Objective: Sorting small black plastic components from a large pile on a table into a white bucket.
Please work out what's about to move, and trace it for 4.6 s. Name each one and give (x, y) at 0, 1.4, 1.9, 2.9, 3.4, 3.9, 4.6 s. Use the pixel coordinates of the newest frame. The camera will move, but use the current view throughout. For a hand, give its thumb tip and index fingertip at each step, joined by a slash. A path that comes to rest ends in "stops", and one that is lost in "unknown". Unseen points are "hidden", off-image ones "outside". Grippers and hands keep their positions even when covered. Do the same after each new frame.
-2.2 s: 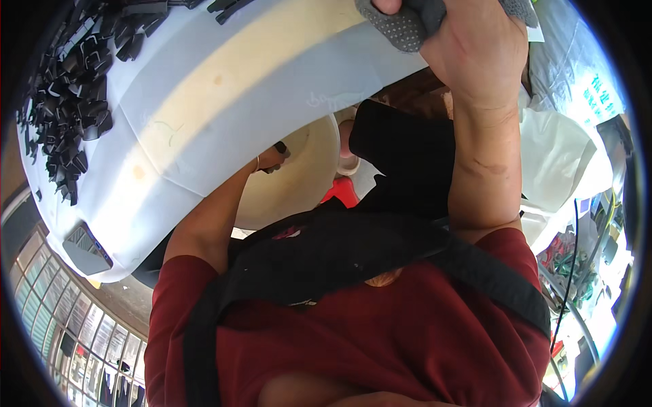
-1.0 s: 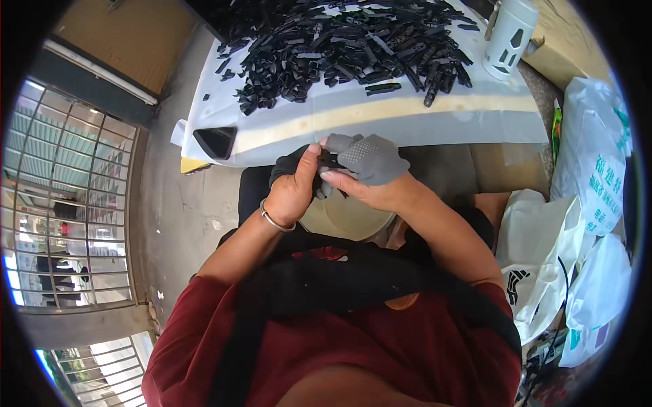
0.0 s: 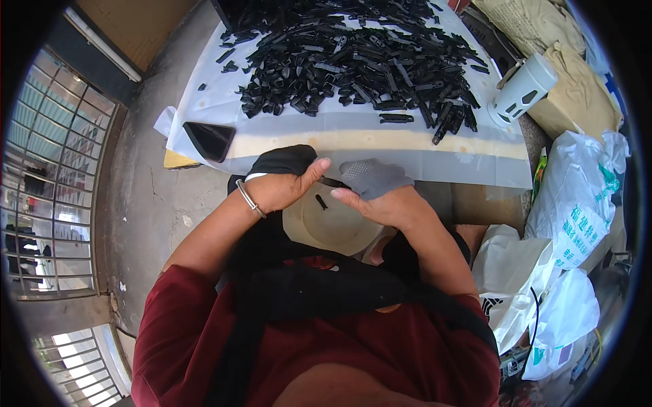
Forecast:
long black plastic clip: (332, 183) (309, 201) stops
long black plastic clip: hidden (322, 144) (329, 148) (317, 217) stops
long black plastic clip: hidden hidden hidden hidden hidden (343, 144) (330, 145)
left hand: (325, 163)/(310, 166) (297, 128)/(314, 141) (297, 126)/(306, 148) (313, 124)/(311, 115) (300, 128)/(303, 122) (305, 139)/(303, 121) (308, 134)/(315, 149)
right hand: (343, 181)/(349, 172) (309, 151)/(315, 133) (328, 163)/(334, 147) (375, 120)/(384, 109) (377, 126)/(383, 118) (334, 146)/(333, 132) (325, 158)/(333, 142)

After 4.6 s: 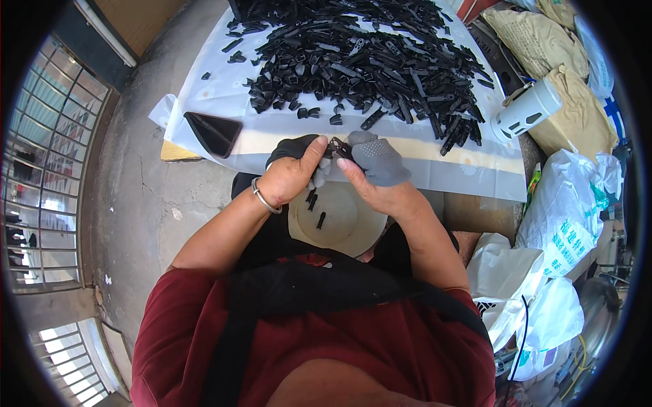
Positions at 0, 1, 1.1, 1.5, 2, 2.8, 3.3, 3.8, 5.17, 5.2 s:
long black plastic clip: (341, 150) (314, 200) (314, 200) hidden hidden hidden hidden hidden hidden hidden
long black plastic clip: (372, 119) (369, 122) (364, 128) (351, 135) (346, 163) (343, 149) (337, 171) (347, 236) stops
small black plastic cap: (336, 119) (336, 119) hidden hidden hidden (322, 148) hidden hidden hidden hidden
left hand: (322, 138)/(326, 152) (334, 139)/(324, 126) (341, 132)/(335, 119) (322, 129)/(325, 115) (336, 166)/(340, 152) (316, 133)/(327, 150) (335, 154)/(334, 164) (340, 117)/(340, 108) (338, 135)/(333, 151) (340, 136)/(334, 151)
right hand: (340, 163)/(347, 147) (380, 127)/(382, 119) (379, 129)/(378, 121) (357, 147)/(361, 132) (338, 176)/(338, 160) (346, 166)/(351, 149) (334, 183)/(339, 163) (396, 116)/(402, 104) (355, 166)/(361, 157) (355, 166)/(360, 157)

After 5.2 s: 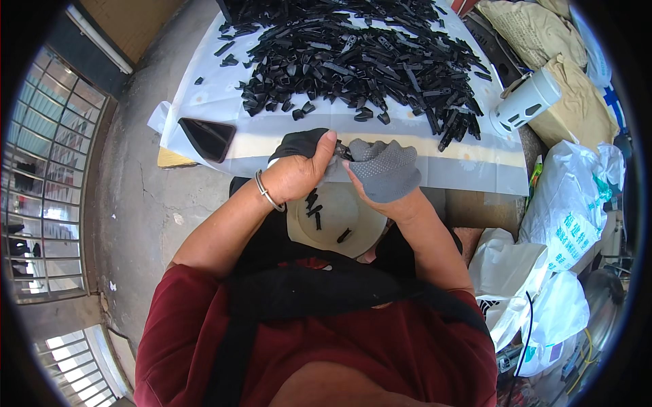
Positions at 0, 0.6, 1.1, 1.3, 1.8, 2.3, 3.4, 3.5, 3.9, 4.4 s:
long black plastic clip: (344, 152) (340, 196) (337, 231) stops
long black plastic clip: hidden hidden (391, 126) (369, 129) (349, 146) (375, 138) (349, 154) (351, 157) (346, 188) (346, 188)
small black plastic cap: hidden hidden hidden hidden hidden hidden (371, 142) (371, 142) (371, 142) (353, 132)
left hand: (334, 134)/(329, 150) (357, 122)/(352, 113) (340, 122)/(335, 109) (340, 136)/(340, 122) (337, 126)/(346, 143) (323, 119)/(331, 145) (335, 129)/(332, 150) (342, 135)/(333, 155) (348, 153)/(335, 139) (348, 133)/(351, 123)
right hand: (351, 165)/(356, 155) (443, 116)/(452, 120) (382, 133)/(390, 115) (358, 136)/(369, 120) (341, 152)/(345, 139) (368, 136)/(368, 118) (355, 164)/(362, 155) (350, 171)/(357, 161) (402, 127)/(408, 122) (413, 130)/(408, 120)

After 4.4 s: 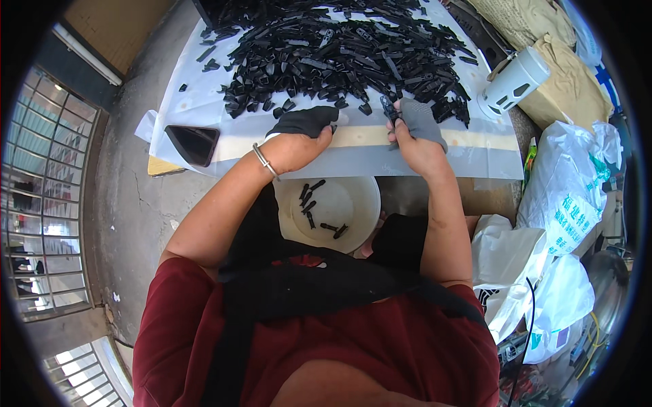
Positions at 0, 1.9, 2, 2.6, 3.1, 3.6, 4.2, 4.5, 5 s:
long black plastic clip: (390, 111) (307, 207) stops
long black plastic clip: hidden hidden hidden hidden (347, 144) (330, 156) (333, 158) (329, 170) (338, 231)
long black plastic clip: hidden hidden hidden (374, 116) (374, 116) (374, 116) (374, 116) (374, 116) (359, 121)
left hand: (328, 129)/(331, 118) (365, 121)/(368, 111) (362, 122)/(363, 113) (321, 124)/(323, 112) (320, 148)/(320, 148) (316, 156)/(315, 170) (310, 139)/(317, 158) (321, 152)/(318, 165) (326, 106)/(325, 97)
right hand: (395, 120)/(390, 111) (419, 121)/(416, 101) (414, 122)/(410, 100) (394, 122)/(401, 109) (350, 144)/(344, 124) (330, 168)/(329, 149) (336, 170)/(345, 161) (324, 180)/(328, 163) (362, 122)/(369, 116)

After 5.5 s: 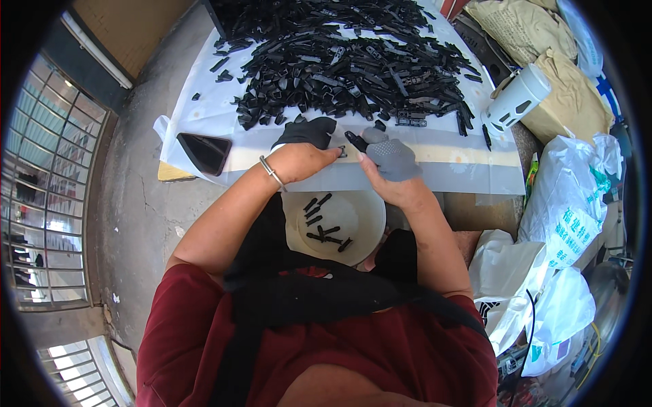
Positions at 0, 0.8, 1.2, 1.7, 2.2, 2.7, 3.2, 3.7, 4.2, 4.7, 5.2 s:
long black plastic clip: (357, 141) (333, 161) (338, 166) (332, 208) (327, 243) stops
long black plastic clip: hidden hidden hidden hidden hidden (374, 131) (331, 198) (334, 167) (340, 163) (331, 177) (317, 221)
left hand: (335, 147)/(331, 129) (320, 153)/(331, 163) (321, 147)/(326, 158) (337, 166)/(324, 161) (364, 131)/(369, 122) (336, 130)/(344, 143) (326, 210)/(342, 184) (326, 159)/(335, 173) (320, 145)/(322, 162) (324, 168)/(319, 176) (288, 125)/(292, 118)
right hand: (359, 156)/(361, 143) (338, 172)/(343, 159) (348, 180)/(356, 171) (375, 151)/(380, 143) (398, 127)/(403, 114) (372, 142)/(379, 130) (336, 210)/(323, 189) (326, 179)/(336, 165) (347, 176)/(355, 166) (330, 193)/(333, 178) (399, 147)/(390, 131)

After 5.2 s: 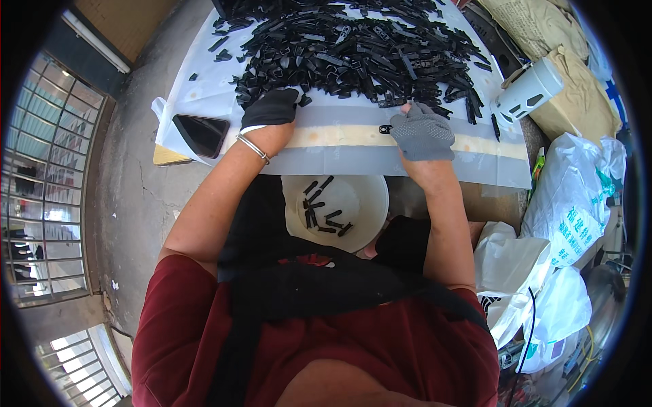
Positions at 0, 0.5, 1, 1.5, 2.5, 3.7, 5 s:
long black plastic clip: (388, 129) (337, 143) (347, 147) (341, 154) hidden hidden hidden
long black plastic clip: hidden hidden hidden hidden (341, 134) (344, 144) (336, 224)
left hand: (289, 106)/(293, 99) (328, 137)/(324, 140) (320, 123)/(329, 142) (332, 136)/(329, 153) (305, 117)/(300, 106) (322, 127)/(335, 140) (352, 99)/(352, 87)
right hand: (404, 132)/(396, 115) (340, 157)/(344, 138) (353, 161)/(359, 145) (339, 168)/(346, 156) (349, 142)/(353, 132) (348, 157)/(353, 140) (372, 112)/(376, 103)

